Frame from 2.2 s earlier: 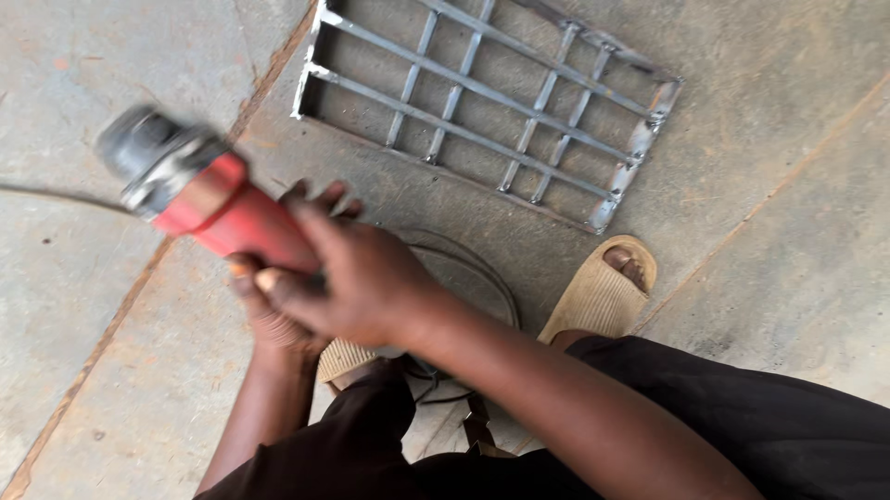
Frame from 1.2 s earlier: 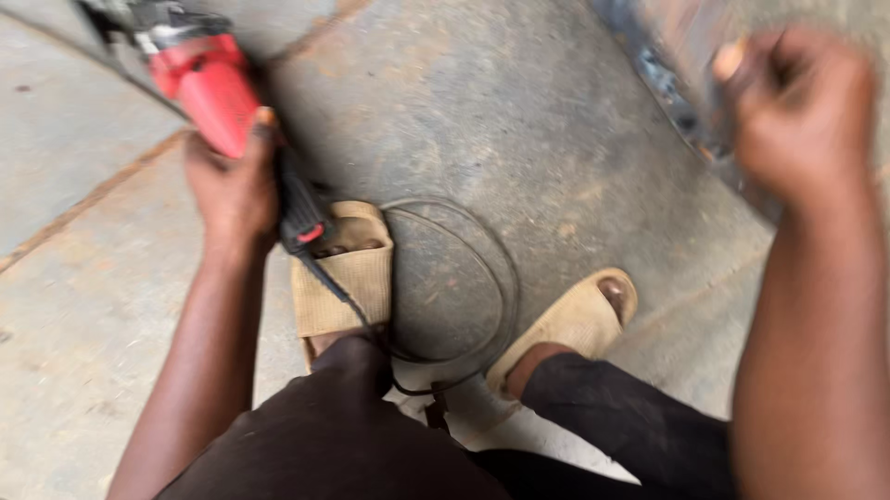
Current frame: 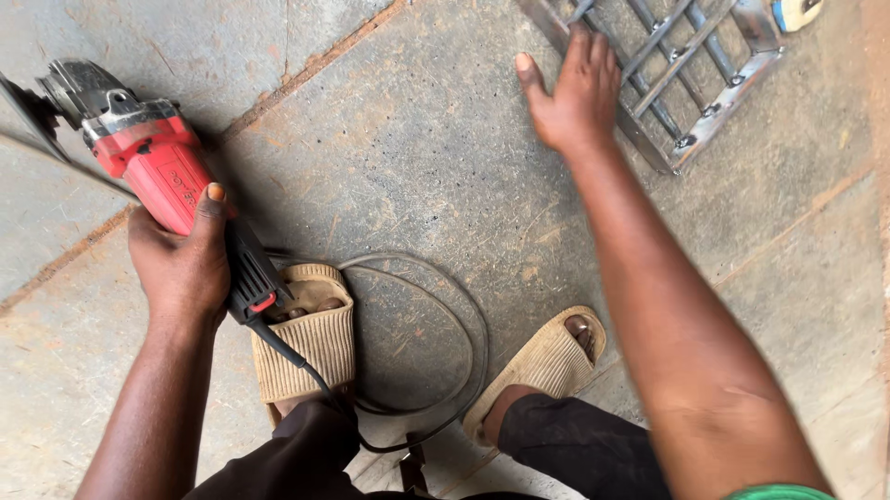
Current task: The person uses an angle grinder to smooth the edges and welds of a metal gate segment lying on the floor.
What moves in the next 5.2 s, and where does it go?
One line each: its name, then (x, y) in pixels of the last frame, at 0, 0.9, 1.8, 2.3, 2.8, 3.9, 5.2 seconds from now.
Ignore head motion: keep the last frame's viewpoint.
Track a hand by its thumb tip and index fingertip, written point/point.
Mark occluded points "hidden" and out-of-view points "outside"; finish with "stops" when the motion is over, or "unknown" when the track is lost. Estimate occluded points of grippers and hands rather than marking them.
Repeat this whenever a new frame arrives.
red angle grinder: (167, 178) (307, 179) (527, 192) (486, 219) (478, 209) (503, 206) (457, 208)
small welded metal gate segment: (661, 69) (496, 151) (496, 151) (496, 151) (496, 151) (517, 139) (518, 138)
left hand: (214, 192)/(188, 199) (307, 212)/(318, 196) (470, 343)/(485, 306) (474, 218)/(492, 223) (480, 201)/(482, 219) (366, 193)/(358, 198) (370, 191)/(367, 192)
right hand: (517, 54)/(584, 16) (378, 231)/(341, 188) (495, 213)/(519, 169) (457, 211)/(464, 190) (445, 202)/(457, 170) (473, 202)/(492, 170) (424, 211)/(445, 169)

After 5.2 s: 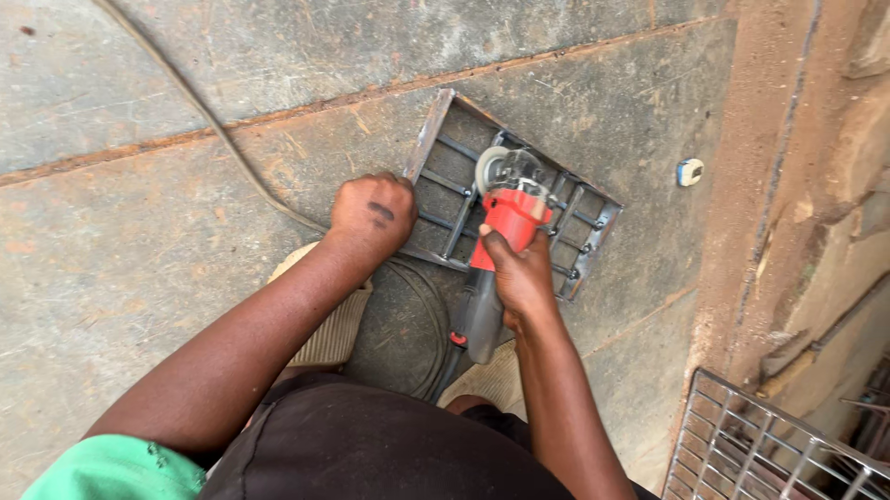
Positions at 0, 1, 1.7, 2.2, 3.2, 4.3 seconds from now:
red angle grinder: (506, 233) (494, 214) (575, 259) (557, 242) (575, 264) (597, 282)
left hand: (405, 200)/(394, 200) (396, 200)/(384, 197) (392, 193)/(374, 200) stops
right hand: (484, 229)/(499, 204) (473, 208)/(494, 189) (559, 258)/(565, 248) (540, 229)/(546, 220) (561, 253)/(561, 249) (575, 282)/(596, 268)

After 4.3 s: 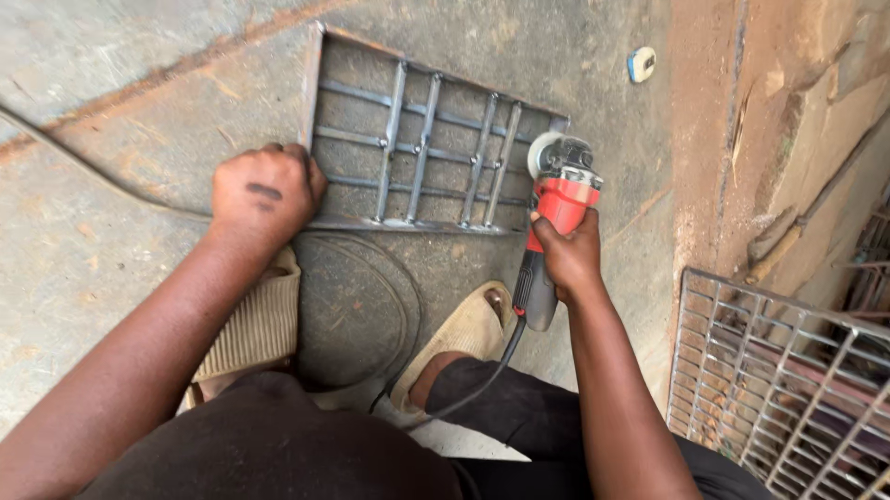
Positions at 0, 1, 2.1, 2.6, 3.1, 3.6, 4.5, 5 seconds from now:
red angle grinder: (559, 211) (548, 224) (554, 221) (530, 226) (527, 221) (520, 225) (531, 232) (518, 237)
right hand: (534, 215)/(557, 195) (524, 236)/(569, 217) (524, 233)/(568, 212) (506, 243)/(552, 213) (531, 220)/(504, 231) (524, 222)/(500, 229) (550, 224)/(515, 213) (535, 231)/(498, 233)

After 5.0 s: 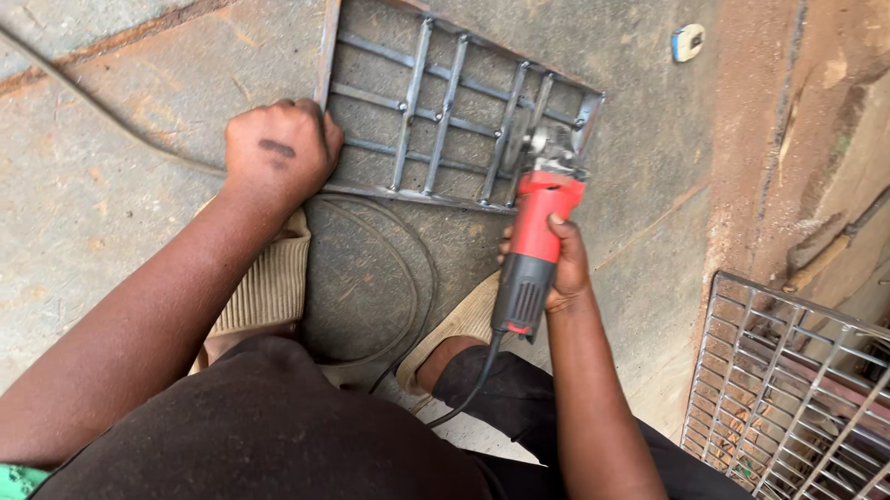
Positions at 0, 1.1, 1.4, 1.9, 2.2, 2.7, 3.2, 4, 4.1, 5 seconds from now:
red angle grinder: (540, 222) (516, 210) (510, 210) (515, 210) (550, 208) (475, 195) (469, 194) (460, 199) (459, 193) (442, 185)
right hand: (558, 216)/(518, 217) (521, 202)/(498, 201) (515, 203)/(488, 207) (527, 203)/(494, 201) (573, 204)/(528, 187) (491, 191)/(454, 181) (480, 186)/(448, 189) (472, 186)/(437, 193) (468, 186)/(437, 190) (456, 176)/(417, 178)

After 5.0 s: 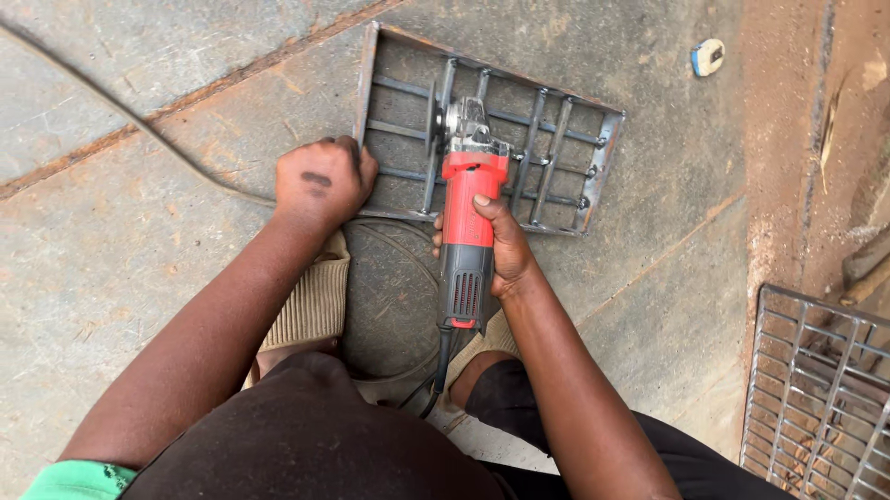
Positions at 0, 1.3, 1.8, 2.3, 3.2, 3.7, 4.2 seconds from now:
red angle grinder: (470, 206) (471, 219) (534, 204) (531, 201) (499, 169) (493, 169) (522, 182)
right hand: (482, 197)/(448, 200) (482, 212)/(448, 212) (516, 222)/(533, 186) (504, 218)/(542, 194) (476, 187)/(522, 151) (469, 189)/(518, 147) (498, 194)/(537, 171)

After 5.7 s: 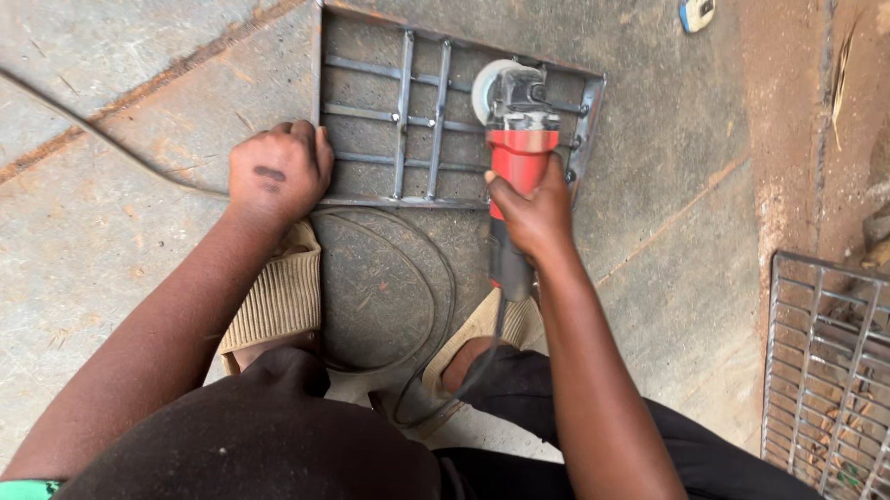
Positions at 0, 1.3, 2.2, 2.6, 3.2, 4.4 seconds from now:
red angle grinder: (519, 167) (490, 225) (510, 218) (502, 207) (503, 206) (616, 130)
small welded metal gate segment: (452, 121) (462, 126) (458, 120) (465, 120) (465, 123) (504, 118)
right hand: (488, 176)/(520, 149) (472, 250)/(512, 212) (517, 249)/(520, 179) (515, 243)/(501, 175) (511, 242)/(495, 174) (620, 180)/(623, 96)

